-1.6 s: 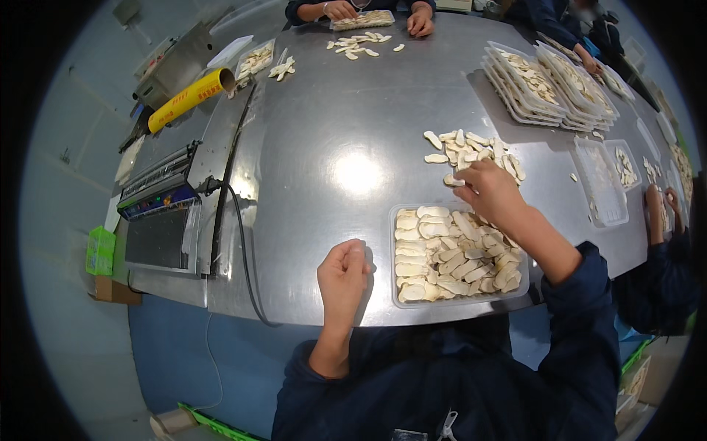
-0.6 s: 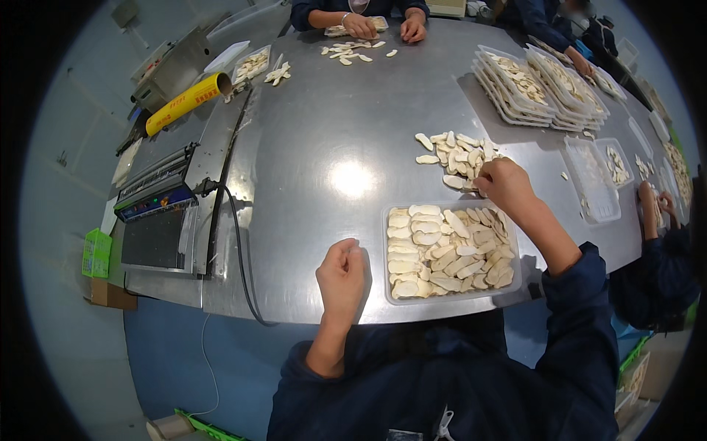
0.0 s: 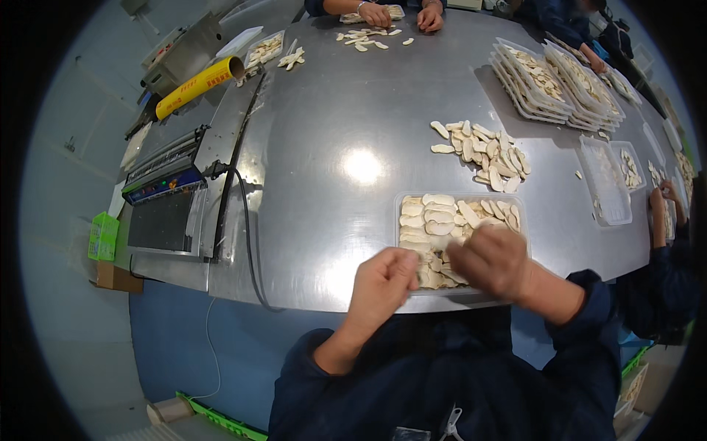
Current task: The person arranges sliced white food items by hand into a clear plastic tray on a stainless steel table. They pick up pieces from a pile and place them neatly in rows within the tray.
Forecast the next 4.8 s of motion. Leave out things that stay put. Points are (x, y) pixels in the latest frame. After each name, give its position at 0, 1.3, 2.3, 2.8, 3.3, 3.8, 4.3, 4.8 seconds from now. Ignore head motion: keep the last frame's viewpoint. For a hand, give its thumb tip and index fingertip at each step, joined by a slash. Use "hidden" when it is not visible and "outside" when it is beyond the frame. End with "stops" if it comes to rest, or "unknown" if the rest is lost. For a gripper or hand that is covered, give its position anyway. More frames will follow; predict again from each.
white oval slice: (442, 259) (438, 239) hidden hidden hidden hidden hidden hidden
white oblong slice: (442, 149) (440, 158) (440, 245) (436, 237) (436, 237) hidden hidden hidden
white curved slice: (440, 129) (440, 129) (440, 129) (438, 126) (434, 276) (437, 254) (438, 247) hidden
white oval slice: hidden hidden hidden hidden hidden hidden (492, 182) (438, 282)
left hand: (412, 255)/(418, 263) (363, 239)/(361, 233) (370, 245)/(372, 242) (364, 242)/(362, 236) (426, 274)/(428, 287) (384, 254)/(386, 251) (365, 245)/(364, 241) (434, 289)/(427, 302)
right hand: (463, 255)/(457, 247) (448, 163)/(453, 163) (448, 258)/(452, 244) (441, 131)/(446, 128) (458, 291)/(444, 266) (451, 264)/(454, 254) (498, 179)/(509, 182) (453, 297)/(454, 277)

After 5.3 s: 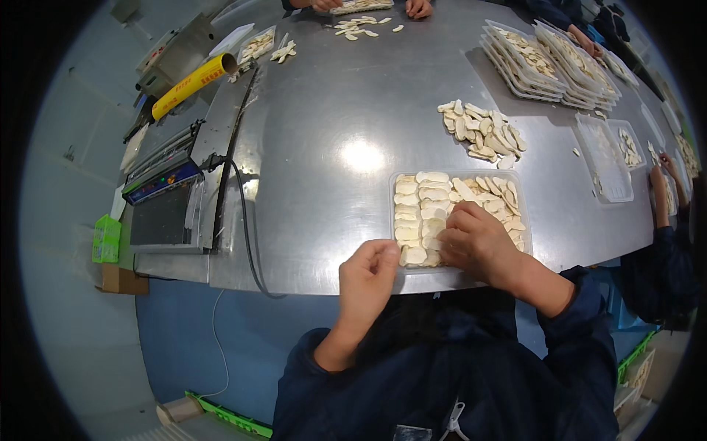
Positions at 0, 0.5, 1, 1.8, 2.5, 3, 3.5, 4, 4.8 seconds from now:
short white slice: hidden (418, 250) (418, 250) (420, 265) (420, 262) (421, 263) (416, 257) stops
left hand: (394, 248)/(395, 248) (377, 242)/(376, 233) (395, 268)/(395, 251) (409, 277)/(397, 260) (419, 281)/(416, 270) (421, 280)/(414, 264) (415, 274)/(413, 267) (390, 261)/(386, 241) (395, 262)/(391, 242)
right hand: (450, 251)/(446, 241) (521, 179)/(520, 179) (439, 263)/(438, 248) (437, 273)/(436, 259) (445, 269)/(445, 262) (442, 265)/(441, 257) (442, 266)/(442, 258) (437, 261)/(442, 259) (421, 258)/(433, 257)

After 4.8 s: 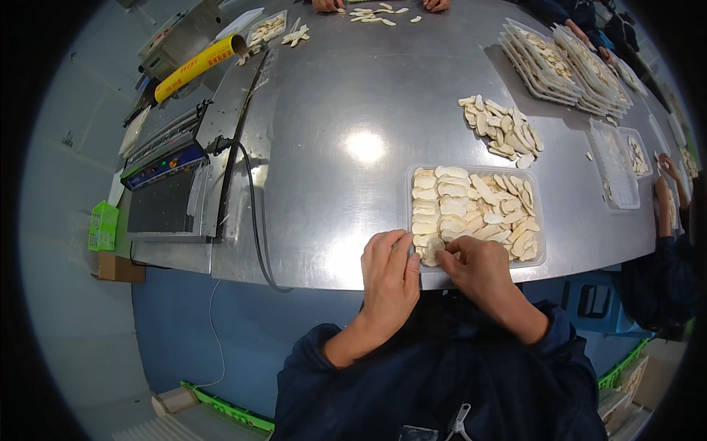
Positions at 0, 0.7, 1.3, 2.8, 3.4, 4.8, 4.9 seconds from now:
short white slice: (434, 250) (433, 275) (427, 256) (407, 256) (407, 256) hidden hidden
white oblong slice: hidden hidden hidden hidden hidden (453, 269) (445, 257)
left hand: (414, 256)/(411, 236) (430, 281)/(425, 273) (407, 253)/(401, 241) (381, 228)/(377, 218) (378, 221)/(373, 212) (437, 262)/(437, 271) (422, 251)/(424, 255)
right hand: (440, 253)/(451, 252) (432, 289)/(435, 288) (441, 273)/(443, 257) (531, 147)/(532, 147) (516, 129)/(517, 132) (466, 282)/(465, 263) (463, 272)/(463, 255)

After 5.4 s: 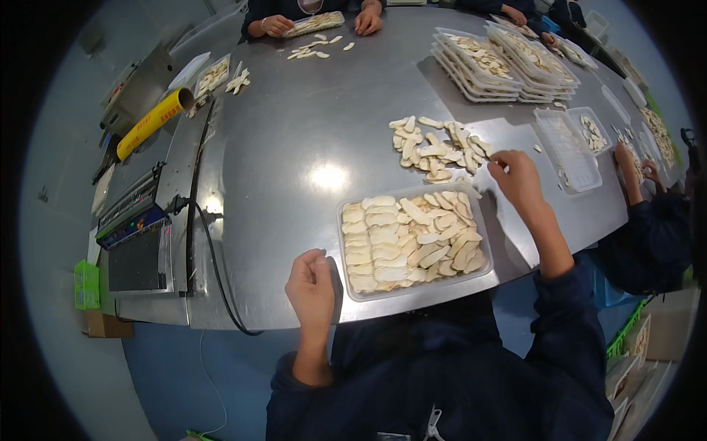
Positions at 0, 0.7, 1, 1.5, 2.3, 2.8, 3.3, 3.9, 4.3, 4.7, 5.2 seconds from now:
white oblong slice: hidden (478, 162) (408, 285) (385, 287) stops
white curved slice: hidden hidden hidden hidden hidden hidden hidden (468, 187) (468, 172) (477, 186) (488, 203)
left hand: (323, 259)/(323, 254) (323, 255)/(321, 249) (385, 291)/(389, 293) (353, 283)/(355, 283) (331, 279)/(332, 272) (318, 271)/(317, 264) (312, 266)/(309, 257) (321, 266)/(318, 253) (397, 240)/(397, 213) (403, 232)/(403, 209) (286, 254)/(284, 244)
right hand: (492, 166)/(492, 164) (478, 168)/(484, 170) (436, 284)/(435, 280) (409, 291)/(412, 281) (492, 237)/(492, 235) (448, 242)/(445, 235) (422, 204)/(424, 203) (477, 194)/(482, 187) (469, 179)/(476, 181) (441, 165)/(448, 169) (499, 210)/(500, 200)

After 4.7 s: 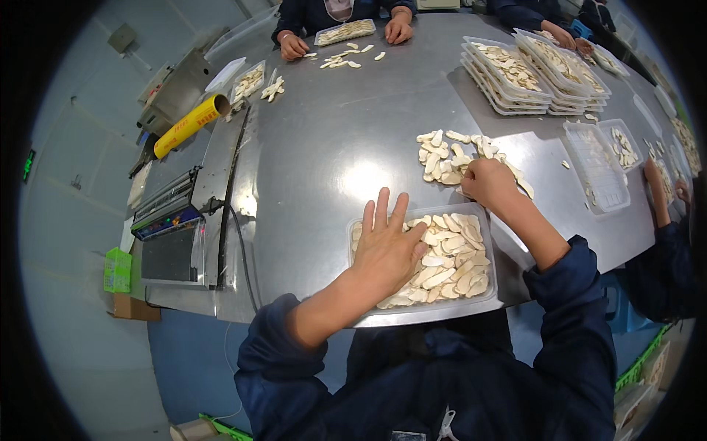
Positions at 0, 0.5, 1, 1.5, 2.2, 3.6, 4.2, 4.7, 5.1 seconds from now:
white curved slice: (500, 202) (510, 220) (506, 216) (481, 203) (408, 217) stops
broad white slice: hidden hidden hidden hidden hidden (411, 243) (410, 227) stops
white oblong slice: hidden hidden hidden hidden hidden hidden hidden (471, 165) (449, 206)
left hand: (421, 246)/(423, 223) (311, 259)/(310, 249) (319, 261)/(318, 253) (338, 260)/(340, 254) (335, 261)/(335, 255) (381, 256)/(391, 253) (341, 258)/(347, 251) (357, 266)/(356, 257) (309, 265)/(310, 258)
right hand: (465, 180)/(473, 184) (520, 228)/(523, 217) (515, 221)/(514, 207) (499, 217)/(500, 209) (474, 179)/(475, 175) (433, 258)/(428, 238) (482, 170)/(490, 173) (477, 170)/(485, 167) (456, 210)/(456, 198)

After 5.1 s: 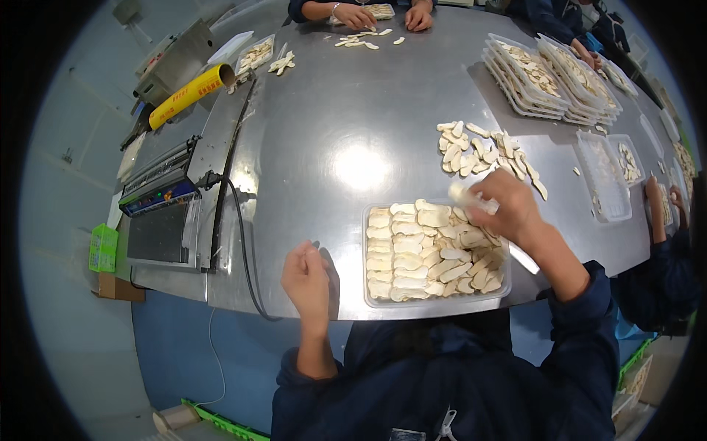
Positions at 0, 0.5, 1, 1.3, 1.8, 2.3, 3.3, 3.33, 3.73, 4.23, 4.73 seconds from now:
white oblong slice: (471, 198) (436, 228) stops
white oblong slice: hidden hidden (481, 179) (448, 264) (437, 246) (436, 238) stops
long white slice: hidden hidden (455, 174) (455, 174) (455, 174) (455, 173) (440, 251) stops
white oblong slice: hidden hidden (452, 162) (452, 162) (452, 162) (452, 162) (460, 163) (460, 162) (443, 184) (440, 170) (436, 289)
left hand: (314, 251)/(315, 243) (316, 248)/(315, 241) (340, 255)/(335, 243) (431, 274)/(429, 268) (399, 248)/(398, 246) (336, 247)/(339, 244) (329, 247)/(330, 243) (330, 247)/(330, 243) (332, 247)/(332, 243) (337, 252)/(333, 242) (422, 282)/(425, 289)
right hand: (475, 203)/(477, 192) (469, 187)/(472, 176) (489, 195)/(490, 196) (434, 287)/(432, 276) (456, 259)/(453, 246) (465, 184)/(473, 180) (457, 176)/(475, 179) (456, 173)/(474, 176) (477, 189)/(482, 191) (445, 177)/(453, 176) (455, 295)/(454, 284)

